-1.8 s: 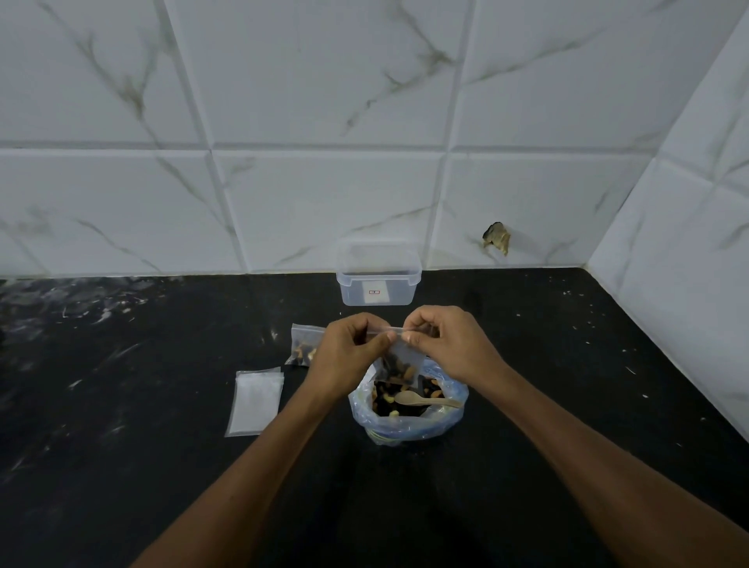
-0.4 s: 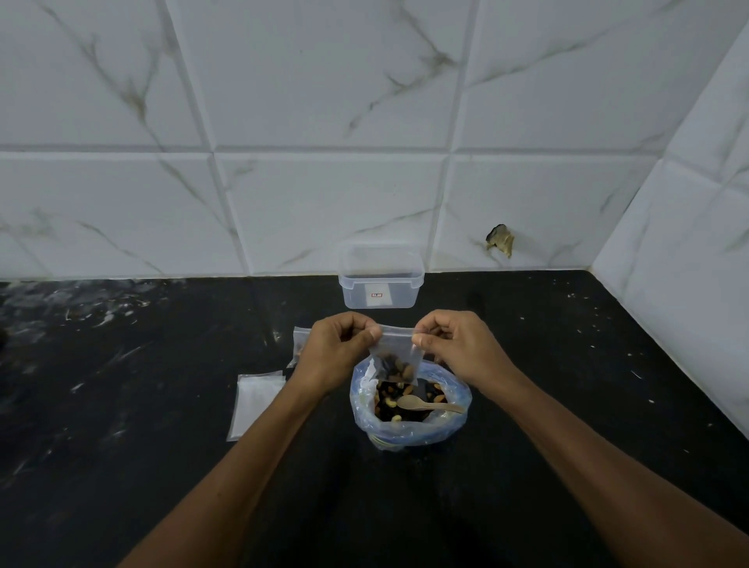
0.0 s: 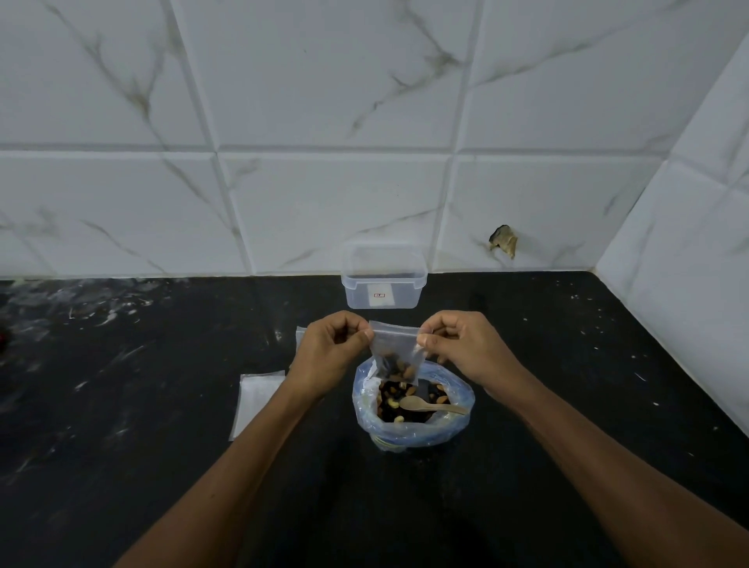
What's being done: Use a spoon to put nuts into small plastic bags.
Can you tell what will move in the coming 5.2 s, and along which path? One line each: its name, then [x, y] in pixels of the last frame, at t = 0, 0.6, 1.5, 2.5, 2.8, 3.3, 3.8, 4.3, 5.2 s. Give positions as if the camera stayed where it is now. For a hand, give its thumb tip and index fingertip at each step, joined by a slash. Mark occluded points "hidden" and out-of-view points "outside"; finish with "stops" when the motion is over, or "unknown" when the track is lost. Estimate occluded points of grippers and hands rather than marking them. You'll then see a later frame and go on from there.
small zip bag of nuts: [397, 353] [354, 355] [311, 344] [305, 345] [313, 354] stops
small clear zip bag: [255, 399] [255, 399] [255, 399] [255, 399] [253, 397] [238, 397] [320, 364] [409, 403] [394, 378]
left hand: [367, 332]/[373, 335] [335, 329]/[339, 335] [288, 346]/[295, 335] [236, 385]/[243, 366] [243, 411]/[249, 391] [234, 386]/[243, 388] [319, 348]/[325, 361] [396, 372]/[392, 383] [407, 399]/[395, 354]
right hand: [420, 339]/[416, 341] [367, 338]/[364, 340] [318, 349]/[316, 344] [305, 351]/[310, 340] [265, 408]/[285, 404] [269, 406]/[270, 403] [341, 378]/[347, 379] [428, 377]/[430, 386] [430, 356]/[439, 376]

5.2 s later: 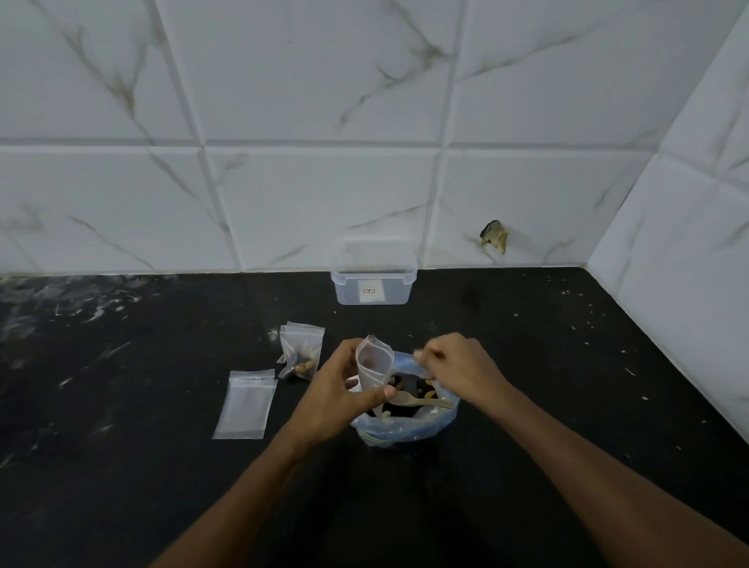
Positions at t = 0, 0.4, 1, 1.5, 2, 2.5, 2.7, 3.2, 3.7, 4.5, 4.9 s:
small clear zip bag: [373, 370] [367, 381] [367, 387] [365, 385] [368, 389] [354, 377] [360, 368] [379, 357] [366, 359] [362, 367] [352, 363]
small wooden spoon: [418, 401] [412, 397] [418, 385] [419, 381] [407, 405] [418, 385] [428, 365] [410, 335] [422, 317] [399, 396] [411, 385]
left hand: [391, 392]/[379, 347] [388, 409]/[375, 358] [383, 409]/[376, 363] [382, 409]/[374, 366] [388, 411]/[381, 369] [373, 387]/[363, 352] [378, 382]/[365, 343] [402, 373]/[380, 336] [388, 367]/[367, 336] [384, 379]/[371, 349] [371, 373]/[358, 344]
right hand: [415, 350]/[425, 370] [429, 387]/[427, 382] [438, 374]/[423, 368] [434, 367]/[424, 370] [420, 395]/[410, 397] [438, 381]/[428, 382] [455, 360]/[441, 362] [431, 317]/[419, 322] [448, 297]/[437, 302] [419, 388]/[407, 388] [433, 378]/[423, 379]

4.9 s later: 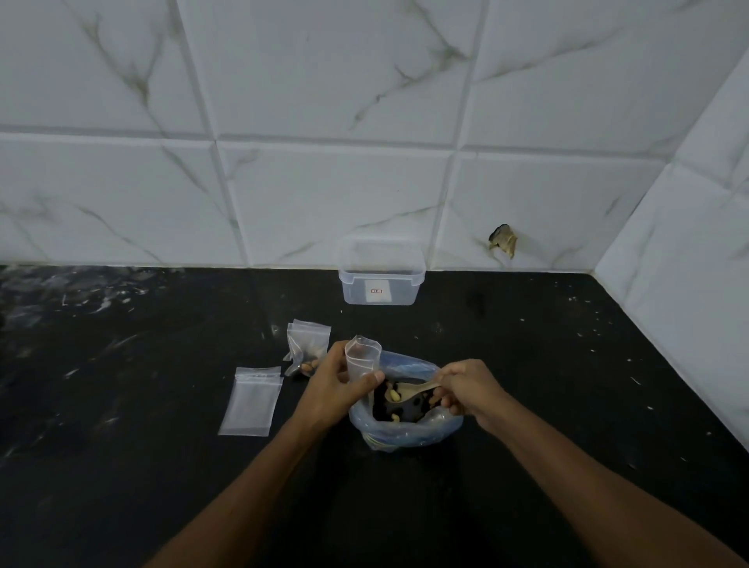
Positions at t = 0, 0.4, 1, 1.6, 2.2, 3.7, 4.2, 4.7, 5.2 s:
small clear zip bag: [363, 364] [374, 361] [382, 360] [364, 371] [367, 377] [367, 363] [370, 370] [367, 363] [387, 359]
small wooden spoon: [418, 388] [432, 329] [410, 332] [427, 394] [413, 401] [441, 357] [403, 395] [430, 371] [424, 328]
left hand: [380, 374]/[368, 345] [395, 375]/[378, 343] [402, 370]/[383, 342] [383, 375]/[373, 350] [387, 383]/[375, 356] [385, 367]/[375, 344] [387, 373]/[376, 349] [385, 366]/[374, 343] [403, 363]/[392, 337]
right hand: [440, 381]/[430, 381] [464, 321]/[450, 323] [425, 321]/[415, 328] [436, 374]/[433, 381] [435, 390]/[425, 392] [460, 339]/[452, 351] [417, 384]/[409, 385] [457, 369]/[443, 368] [443, 311]/[429, 315]

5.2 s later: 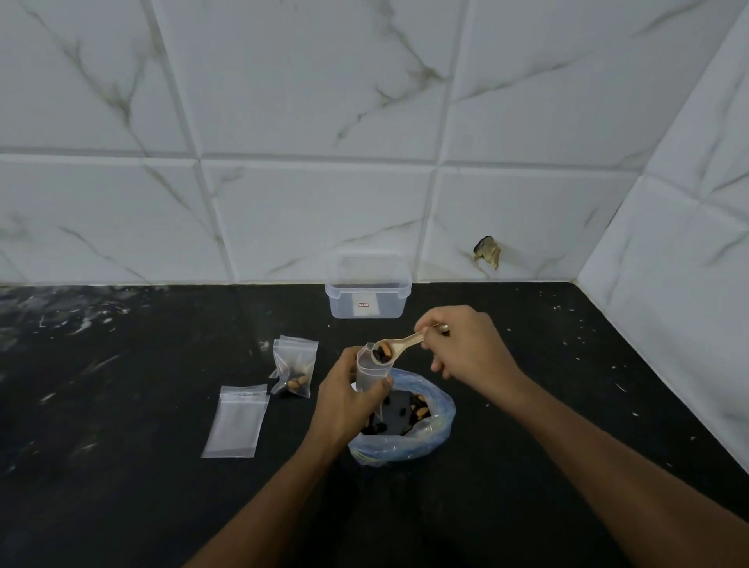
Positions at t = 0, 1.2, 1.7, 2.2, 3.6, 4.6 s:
small clear zip bag: [373, 374] [355, 384] [353, 377] [369, 379] [373, 373] [381, 374]
small wooden spoon: [407, 342] [391, 419] [412, 400] [406, 342] [405, 419] [405, 419]
left hand: [389, 378]/[377, 351] [371, 388]/[360, 363] [369, 382]/[359, 356] [386, 380]/[373, 356] [394, 381]/[373, 354] [373, 355]/[378, 353]
right hand: [427, 325]/[413, 329] [406, 401]/[398, 412] [434, 393]/[423, 397] [436, 327]/[422, 329] [390, 378]/[399, 358] [385, 357]/[380, 356]

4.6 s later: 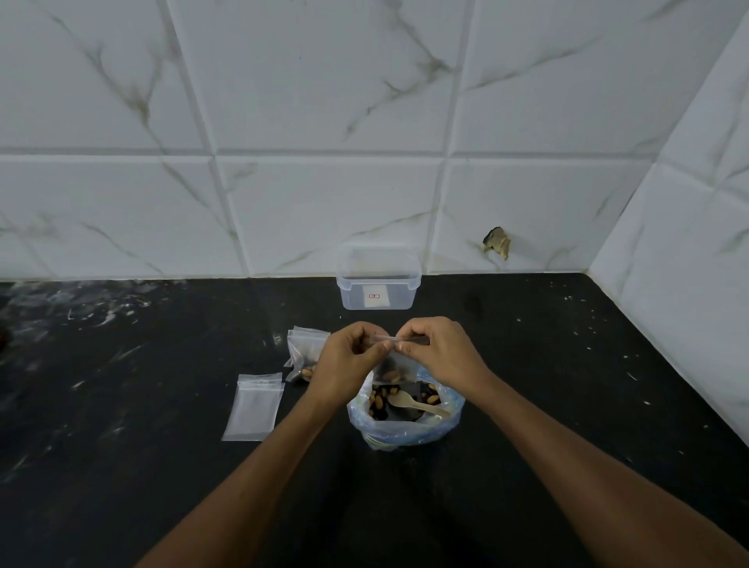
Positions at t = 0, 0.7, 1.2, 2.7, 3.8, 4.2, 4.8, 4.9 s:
small clear zip bag: [392, 361] [397, 358] [396, 354] [401, 353] [326, 351] [301, 359] [305, 365] [304, 365]
left hand: [384, 343]/[389, 341] [389, 336]/[393, 339] [373, 334]/[378, 337] [393, 336]/[396, 332] [296, 337]/[307, 329] [272, 366]/[290, 355] [283, 378]/[297, 379] [282, 377]/[291, 382]
right hand: [396, 344]/[391, 343] [414, 340]/[411, 340] [426, 339]/[421, 338] [413, 336]/[408, 337] [332, 358]/[330, 350] [312, 359]/[317, 355] [326, 363]/[334, 352] [326, 362]/[334, 350]

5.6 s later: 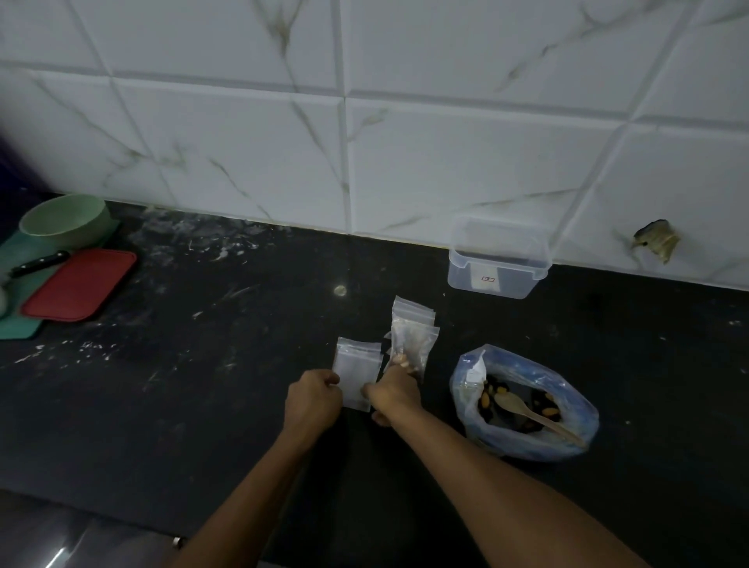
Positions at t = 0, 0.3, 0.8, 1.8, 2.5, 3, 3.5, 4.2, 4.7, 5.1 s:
small clear zip bag: [356, 374] [350, 379] [377, 373] [540, 395] [544, 426] [556, 391] [506, 390] [504, 400] [501, 396] [492, 391]
small wooden spoon: [535, 417] [535, 417] [535, 417] hidden hidden hidden [530, 414] [519, 406] [512, 417] [523, 407]
left hand: [332, 384]/[334, 368] [326, 391]/[328, 375] [360, 331]/[364, 354] [531, 388]/[537, 401] [516, 389]/[517, 399] [572, 423]/[561, 347] [519, 409]/[507, 351] [515, 421]/[508, 366] [519, 420]/[507, 367] [498, 407]/[499, 360]
right hand: [369, 389]/[382, 380] [365, 395]/[375, 388] [392, 380]/[388, 379] [541, 382]/[534, 378] [561, 396]/[567, 406] [567, 371]/[569, 381] [547, 419]/[551, 415] [533, 411]/[527, 402] [532, 413]/[523, 416] [545, 408]/[539, 411]

